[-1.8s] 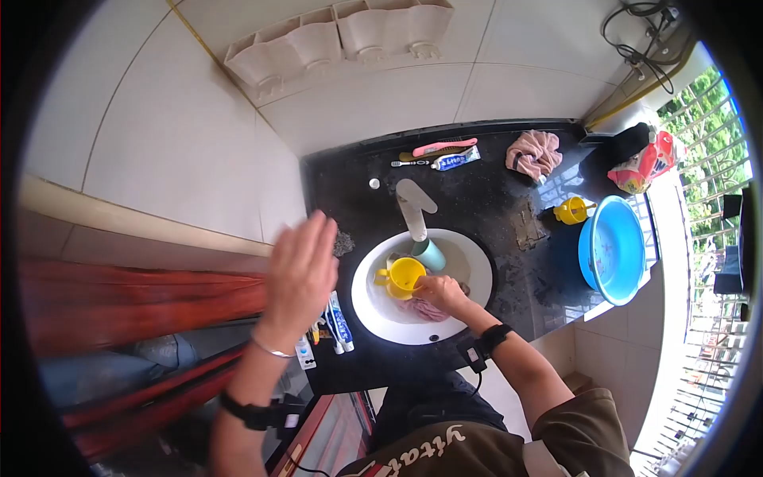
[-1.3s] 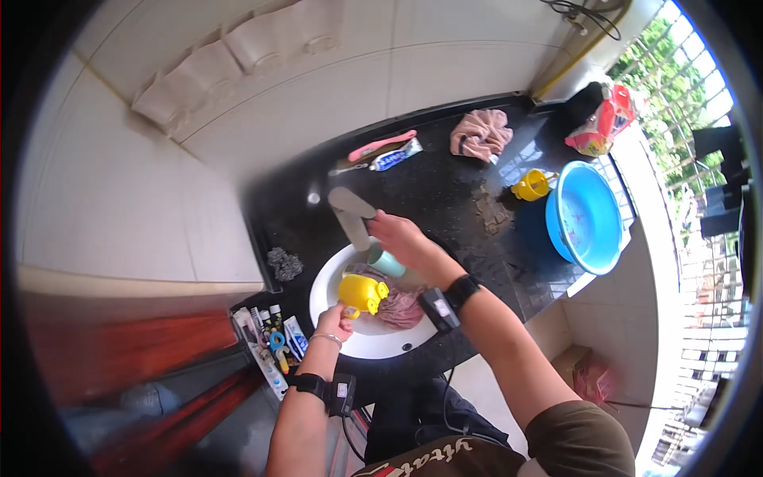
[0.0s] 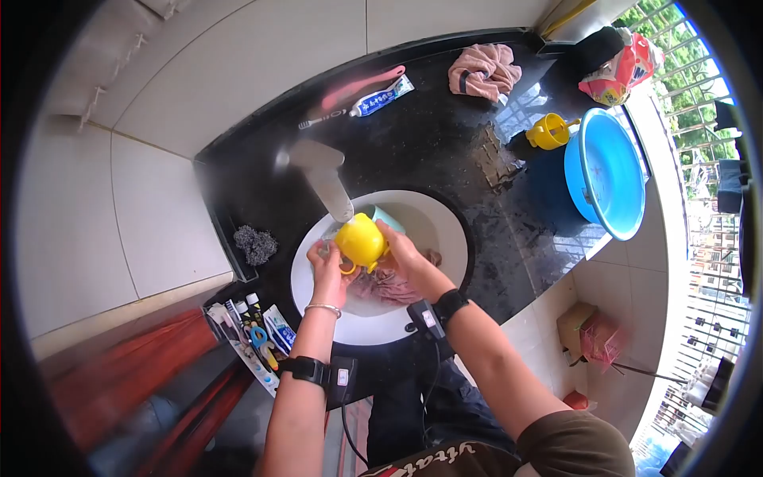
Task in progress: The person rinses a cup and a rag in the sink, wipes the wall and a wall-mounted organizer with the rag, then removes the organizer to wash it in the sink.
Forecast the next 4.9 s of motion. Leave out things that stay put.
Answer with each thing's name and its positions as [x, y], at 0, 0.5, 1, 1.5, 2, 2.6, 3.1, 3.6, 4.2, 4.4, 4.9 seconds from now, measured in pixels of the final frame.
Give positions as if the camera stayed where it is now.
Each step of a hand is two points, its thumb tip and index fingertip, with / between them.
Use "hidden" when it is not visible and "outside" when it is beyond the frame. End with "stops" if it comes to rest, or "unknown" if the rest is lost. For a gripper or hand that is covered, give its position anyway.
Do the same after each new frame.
yellow duck cup: [361, 241] [330, 269] [325, 284] [346, 271] [369, 225] [335, 246] [371, 265] [358, 261] [336, 262] [352, 261] [351, 252]
teal cup: [389, 223] [389, 224] [355, 228] [393, 216] [441, 159] stops
wet pink rag: [391, 283] [391, 283] [391, 283] [391, 283] [391, 283] [389, 268] [389, 239] [375, 239] [372, 259] [378, 239] [378, 235]
left hand: [332, 239]/[330, 240] [339, 285]/[325, 278] [337, 298]/[324, 298] [329, 271]/[333, 270] [356, 227]/[354, 222] [325, 246]/[326, 243] [356, 254]/[355, 254] [363, 255]/[360, 241] [329, 238]/[336, 235] [360, 244]/[349, 247] [337, 222]/[351, 230]
right hand: [379, 222]/[366, 235] [385, 238]/[383, 231] [362, 246]/[367, 241] [401, 187]/[391, 198] [443, 186]/[449, 177] [389, 267]/[380, 256] [375, 223]/[364, 229] [385, 258]/[372, 255] [368, 260]/[357, 261] [379, 280]/[373, 275] [373, 268]/[368, 261]

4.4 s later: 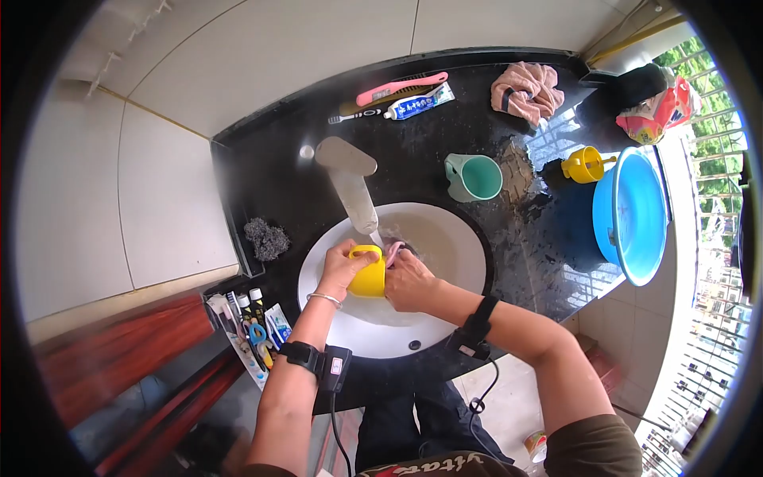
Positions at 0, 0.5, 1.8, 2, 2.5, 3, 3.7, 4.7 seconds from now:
yellow duck cup: [367, 272] [367, 263] [362, 278] [371, 271] [372, 261] [373, 252] [357, 262] [362, 254]
wet pink rag: [397, 253] [399, 251] [396, 247] [400, 252] [394, 234] [404, 281] [388, 279] [410, 275]
left hand: [378, 255]/[365, 256] [357, 230]/[370, 239] [377, 270]/[370, 258] [382, 285]/[372, 247] [395, 259]/[385, 236] [344, 247]/[368, 241] [379, 288]/[365, 242] [342, 246]/[379, 240]
right hand: [392, 295]/[387, 289] [389, 284]/[384, 277] [390, 300]/[365, 296] [401, 291]/[371, 285] [375, 262]/[376, 231] [408, 257]/[397, 244] [393, 307]/[379, 264] [398, 262]/[394, 236]

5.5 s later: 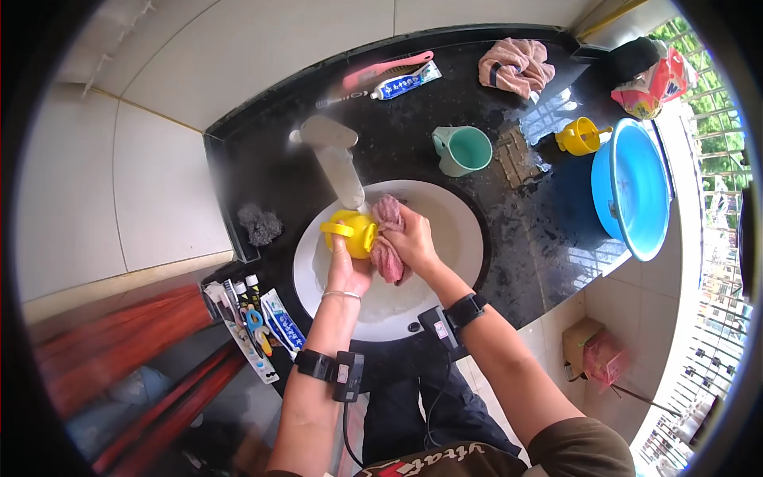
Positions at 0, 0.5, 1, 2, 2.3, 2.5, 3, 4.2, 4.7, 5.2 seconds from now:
yellow duck cup: [352, 234] [364, 220] [354, 227] [366, 211] [399, 215] [414, 217] hidden [389, 259] [383, 242] [381, 232]
wet pink rag: [389, 241] [431, 252] [423, 260] stops
left hand: [332, 222]/[358, 218] [377, 239]/[349, 202] [373, 241]/[337, 212] [395, 227]/[359, 198] [365, 224]/[364, 204] [379, 186]/[384, 182] [265, 281]/[268, 276] [350, 195]/[362, 137] [356, 155]/[357, 150] [313, 182]/[312, 153]
right hand: [383, 235]/[385, 214] [432, 264]/[438, 245] [377, 239]/[378, 239] [400, 228]/[407, 231] [423, 237]/[419, 242] [447, 243]/[441, 249] unknown

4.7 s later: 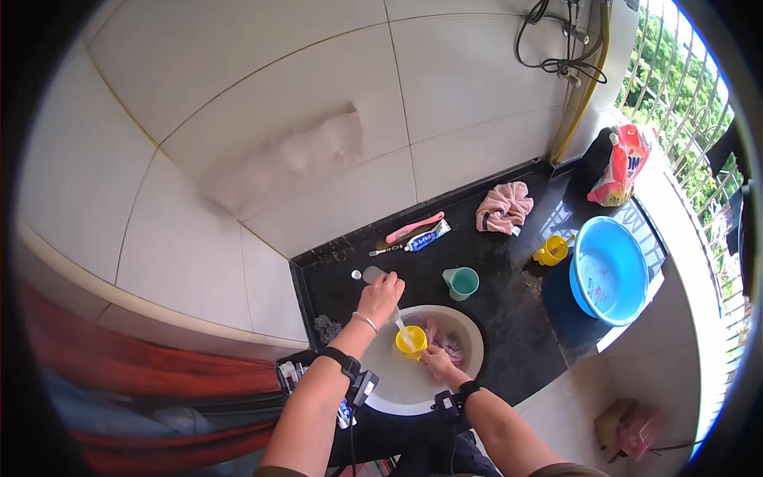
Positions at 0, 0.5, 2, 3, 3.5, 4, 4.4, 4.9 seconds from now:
yellow duck cup: [411, 342] [409, 336] [303, 150] [412, 344] [414, 272] stops
wet pink rag: [444, 347] [444, 347] [444, 347] [444, 347] [444, 347] [424, 362] [233, 333] [171, 199]
left hand: [394, 290]/[394, 287] [372, 303]/[372, 289] [310, 441]/[307, 430] [116, 301]/[107, 266] [109, 276]/[115, 249] [115, 277]/[118, 250] [121, 285]/[119, 265] [119, 282]/[118, 267]
right hand: [421, 351]/[420, 355] [420, 346]/[418, 352] [301, 155]/[321, 139] [431, 349]/[434, 352] [432, 294]/[439, 285] [411, 359]/[410, 365] [266, 300]/[264, 311] [171, 200]/[181, 173]

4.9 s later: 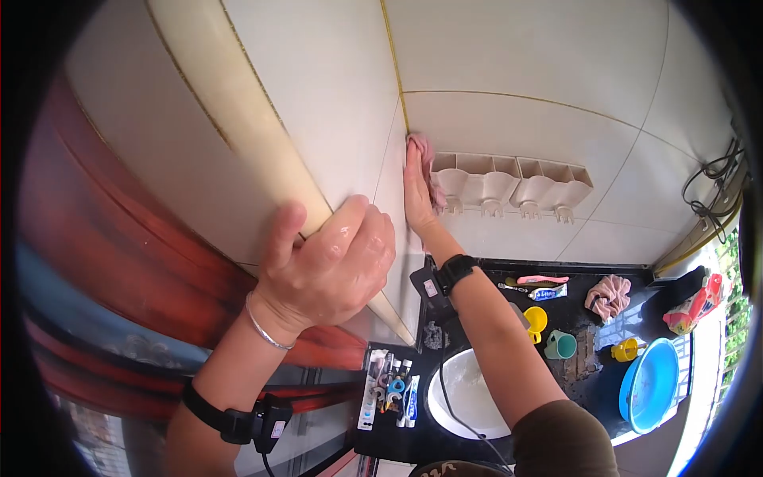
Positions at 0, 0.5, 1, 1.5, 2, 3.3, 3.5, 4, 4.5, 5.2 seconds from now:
wet pink rag: [427, 169] [434, 242] [428, 194] [437, 255] [478, 234] [578, 257] [604, 239] [608, 158] [587, 204] [626, 187]
left hand: [370, 249]/[376, 229] [368, 241]/[370, 233] [369, 252]/[383, 217] [371, 256]/[386, 217] [385, 263]/[371, 214] [374, 262]/[380, 217] [374, 263]/[378, 218] [370, 261]/[374, 217] [373, 260]/[378, 214] [372, 258]/[373, 224]
right hand: [406, 163]/[414, 137] [441, 235]/[448, 222] [412, 199]/[393, 164] [427, 262]/[424, 246] [484, 233]/[483, 231] [589, 230]/[581, 229] [626, 204]/[624, 199] [597, 141]/[599, 130] [596, 169]/[601, 169] [674, 163]/[668, 154]

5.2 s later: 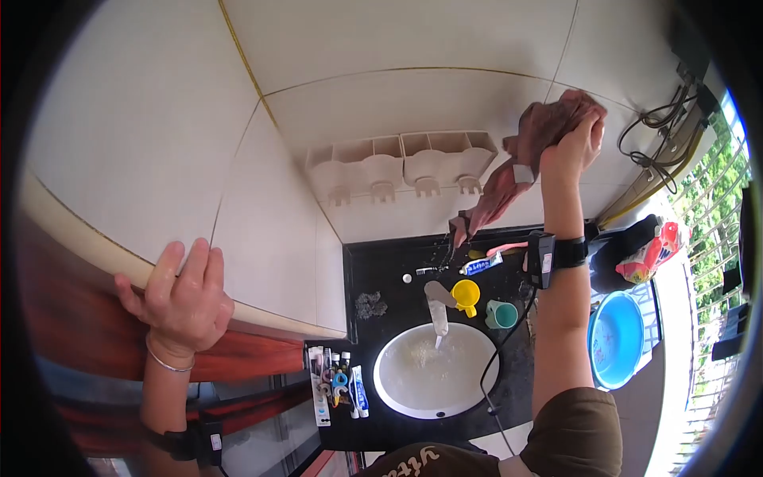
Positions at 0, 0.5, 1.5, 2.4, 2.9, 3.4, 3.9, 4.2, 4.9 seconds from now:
wet pink rag: [527, 149] [541, 193] [437, 364] [412, 144] [377, 196] [377, 188] [350, 194] [355, 187] [389, 202]
left hand: [214, 288]/[210, 255] [202, 280]/[212, 249] [214, 289]/[214, 255] [218, 282]/[208, 260] [213, 278]/[207, 261] [205, 275]/[204, 270] [216, 285]/[207, 260] stops
right hand: [596, 113]/[588, 103] [615, 130]/[606, 117] [449, 325]/[458, 310] [358, 125]/[356, 89] [349, 183]/[358, 165] [357, 173]/[359, 164] [322, 175]/[320, 164] [363, 134]/[357, 132] [429, 153]/[417, 134]

